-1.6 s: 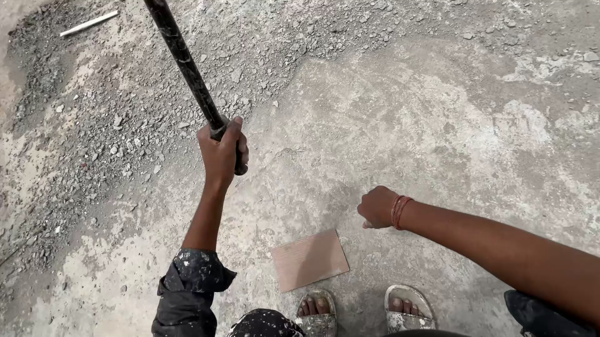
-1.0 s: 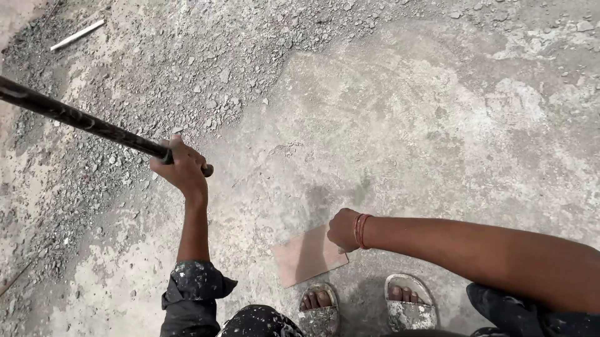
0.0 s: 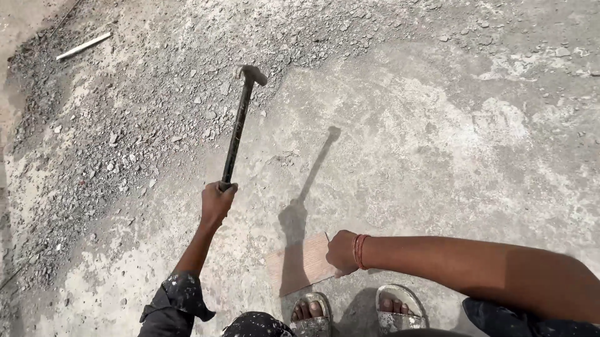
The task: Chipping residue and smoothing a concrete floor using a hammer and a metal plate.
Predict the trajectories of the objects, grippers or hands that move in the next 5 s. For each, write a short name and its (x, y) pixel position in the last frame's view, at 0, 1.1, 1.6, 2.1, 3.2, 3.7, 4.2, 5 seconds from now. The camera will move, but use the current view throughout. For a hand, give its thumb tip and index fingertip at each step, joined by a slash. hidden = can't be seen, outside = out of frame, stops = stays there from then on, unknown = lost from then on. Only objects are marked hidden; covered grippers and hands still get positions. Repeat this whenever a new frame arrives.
claw hammer with black handle: (238, 129) (216, 142) (252, 186) (42, 201) (232, 187) (288, 182) (168, 161) (250, 159)
left hand: (236, 184)/(231, 196) (237, 188)/(234, 196) (259, 222)/(258, 229) (4, 186)/(58, 205) (247, 217)/(244, 225) (274, 206)/(271, 213) (242, 179)/(244, 193) (250, 201)/(248, 202)
right hand: (339, 279)/(345, 262) (346, 286)/(354, 270) (349, 294)/(356, 276) (350, 315)/(362, 295) (355, 315)/(367, 293) (362, 305)/(372, 285) (357, 310)/(367, 288) (364, 303)/(374, 285)

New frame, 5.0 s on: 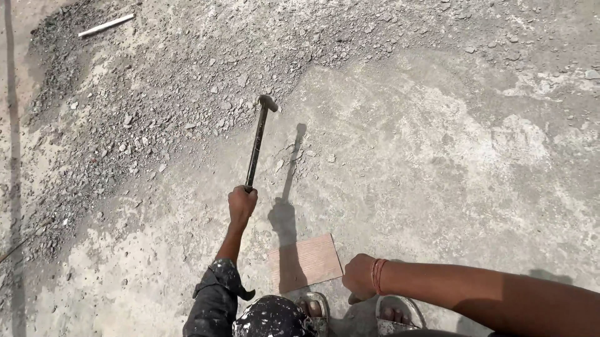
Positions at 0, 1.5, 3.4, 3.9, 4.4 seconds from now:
claw hammer with black handle: (256, 150) (179, 111) (390, 188) (341, 211) (313, 225)
left hand: (252, 190)/(250, 192) (234, 170)/(234, 184) (169, 127)/(167, 128) (184, 132)/(178, 135) (195, 136)/(192, 137)
right hand: (356, 300)/(367, 284) (357, 300)/(361, 289) (411, 255)/(420, 255) (346, 231)/(360, 251) (325, 237)/(337, 259)

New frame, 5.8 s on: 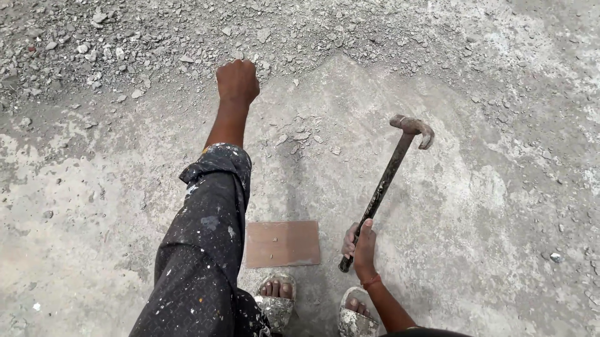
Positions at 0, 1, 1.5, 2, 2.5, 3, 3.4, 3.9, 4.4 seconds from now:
claw hammer with black handle: (382, 187) (340, 211) (341, 225) (334, 226) (340, 206) (323, 204) (329, 199) (334, 205) (333, 216)
left hand: (247, 78)/(245, 78) (250, 83)/(248, 82) (250, 80)/(249, 81) (253, 86)/(252, 83) (252, 87)/(250, 85) (253, 86)/(252, 86) (254, 82)/(251, 79) (253, 82)/(251, 79) (258, 84)/(256, 82)
right hand: (366, 219)/(352, 239) (344, 232)/(341, 254) (342, 241)/(340, 266) (345, 239)/(339, 262) (344, 217)/(342, 242) (327, 215)/(330, 240) (332, 209)/(330, 234) (335, 218)/(339, 241) (342, 223)/(343, 248)

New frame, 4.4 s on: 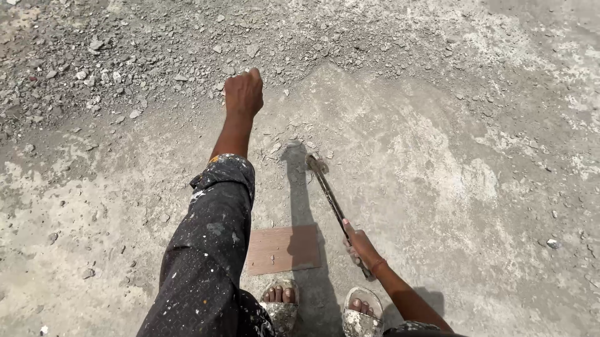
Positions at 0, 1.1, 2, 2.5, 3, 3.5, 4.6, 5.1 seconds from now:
claw hammer with black handle: (337, 211) (347, 195) (329, 226) (329, 217) (339, 217) (335, 210) (388, 160) (400, 158)
left hand: (254, 85)/(251, 83) (247, 83)/(245, 78) (250, 81)/(248, 73) (244, 80)/(242, 73) (238, 80)/(234, 74) (237, 84)/(235, 77) (239, 83)/(239, 79) (240, 83)/(240, 79)
right hand: (347, 216)/(350, 241) (352, 220)/(348, 246) (340, 238)/(336, 263) (343, 235)/(354, 257) (353, 232)/(361, 256) (351, 223)/(362, 248) (388, 205)/(383, 233) (404, 202)/(391, 228)

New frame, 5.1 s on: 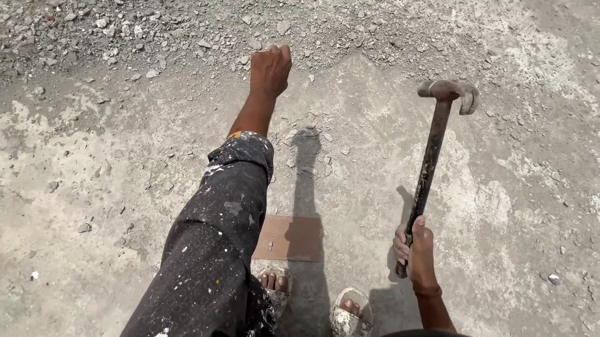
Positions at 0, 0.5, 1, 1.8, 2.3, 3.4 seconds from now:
claw hammer with black handle: (427, 173) (471, 147) (446, 157) (348, 204) (405, 194) (405, 215)
rectangular metal plate: (286, 238) (286, 238) (286, 238) (286, 238) (286, 238) (318, 183)
left hand: (275, 68)/(276, 63) (273, 63)/(273, 57) (271, 62)/(271, 50) (270, 60)/(270, 53) (284, 119)/(280, 104) (294, 206)/(309, 181)
right hand: (423, 218)/(404, 241) (424, 206)/(404, 230) (411, 213)/(393, 235) (358, 212)/(353, 237) (400, 219)/(380, 237) (400, 232)/(393, 250)

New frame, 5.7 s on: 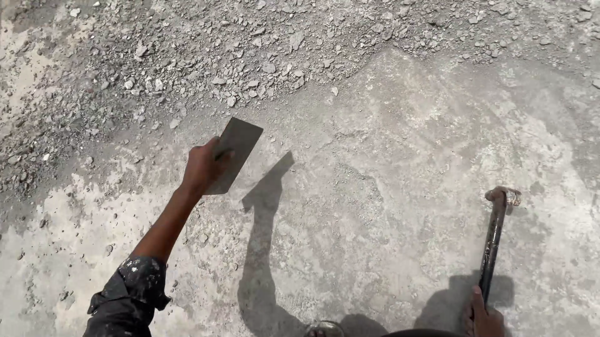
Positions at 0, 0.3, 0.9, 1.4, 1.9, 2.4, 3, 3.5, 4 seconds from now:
claw hammer with black handle: (490, 255) (476, 258) (463, 261) (410, 199) (426, 190) (436, 169) (388, 234) (389, 224) (385, 221)
rectangular metal plate: (232, 155) (327, 299) (304, 244) outside outside outside outside hidden hidden
left hand: (233, 154)/(224, 149) (320, 302)/(318, 290) (304, 243)/(294, 234) outside outside outside outside (375, 336)/(374, 332) outside
right hand: (473, 288)/(471, 313) (465, 280)/(463, 309) (455, 287)/(454, 315) (410, 248)/(413, 268) (414, 241)/(409, 263) (410, 220)/(401, 238) (402, 235)/(405, 266) (395, 240)/(400, 269) (397, 229)/(398, 259)

